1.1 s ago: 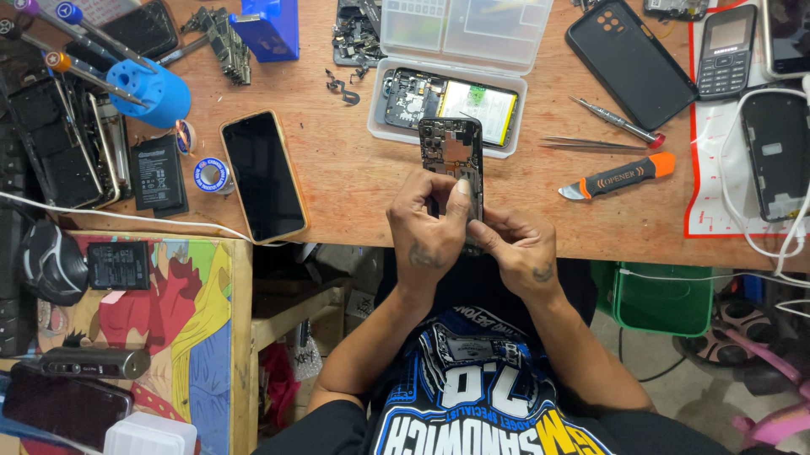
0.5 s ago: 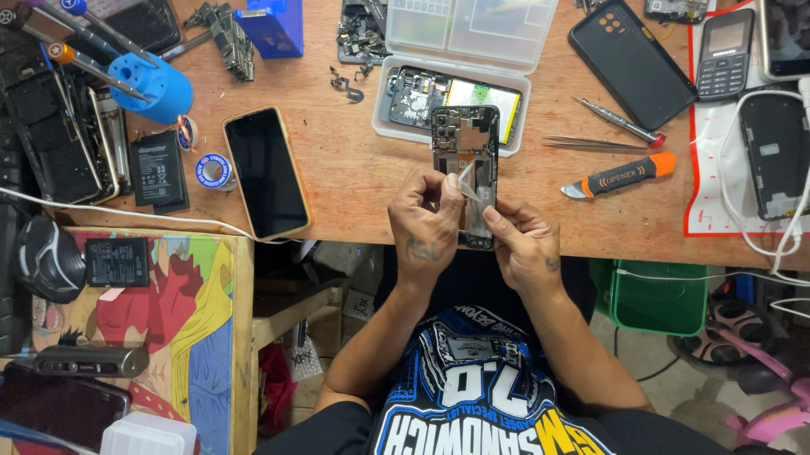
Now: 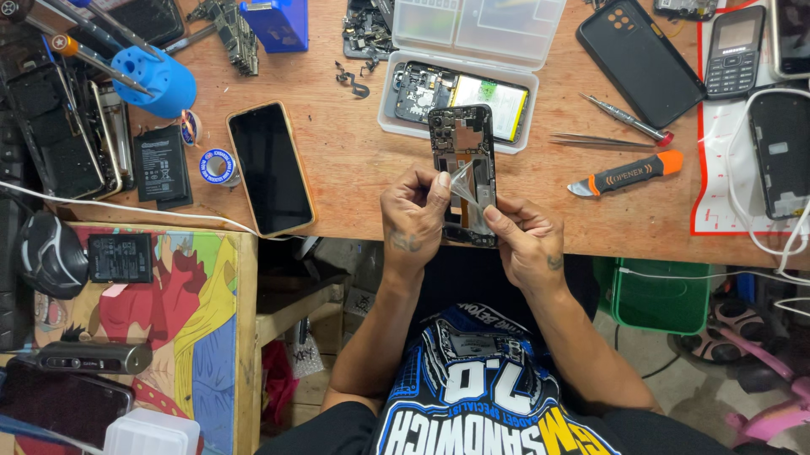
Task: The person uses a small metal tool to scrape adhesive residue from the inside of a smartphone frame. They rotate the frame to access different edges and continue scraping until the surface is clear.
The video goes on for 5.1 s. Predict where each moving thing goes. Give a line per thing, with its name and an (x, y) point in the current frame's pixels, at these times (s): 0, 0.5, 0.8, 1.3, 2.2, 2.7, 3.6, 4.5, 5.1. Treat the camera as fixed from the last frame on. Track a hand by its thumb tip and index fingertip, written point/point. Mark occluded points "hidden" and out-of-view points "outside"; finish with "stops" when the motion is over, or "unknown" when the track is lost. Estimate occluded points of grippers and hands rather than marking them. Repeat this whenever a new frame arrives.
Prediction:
opened black smartphone frame: (463, 174) (469, 170) (484, 155) (466, 173) (491, 161) (486, 163) (487, 165) (482, 170) (477, 193)
left hand: (446, 175)/(450, 190) (438, 171)/(443, 187) (496, 201)/(470, 206) (468, 197)/(454, 210) (483, 211)/(472, 202) (464, 196)/(455, 207) (471, 170)/(445, 143) (468, 183)/(438, 152) (463, 198)/(455, 180)
right hand: (491, 214)/(487, 196) (496, 209)/(493, 192) (498, 210)/(492, 196) (490, 214)/(488, 197) (497, 213)/(495, 192) (501, 203)/(500, 188) (493, 209)/(497, 201) (499, 207)/(498, 183) (506, 196)/(507, 172)

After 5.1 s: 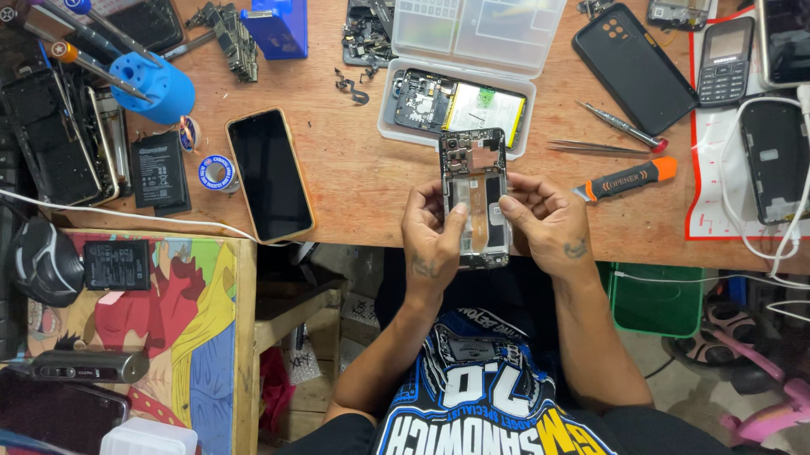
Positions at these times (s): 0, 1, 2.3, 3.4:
opened black smartphone frame: (475, 198) (465, 190) (451, 192) (464, 197)
left hand: (461, 204)/(453, 185) (478, 221)/(453, 186) (437, 210)/(398, 170) (444, 216)/(415, 180)
right hand: (503, 200)/(504, 177) (488, 215)/(493, 176) (489, 199)/(489, 180) (498, 178)/(492, 169)

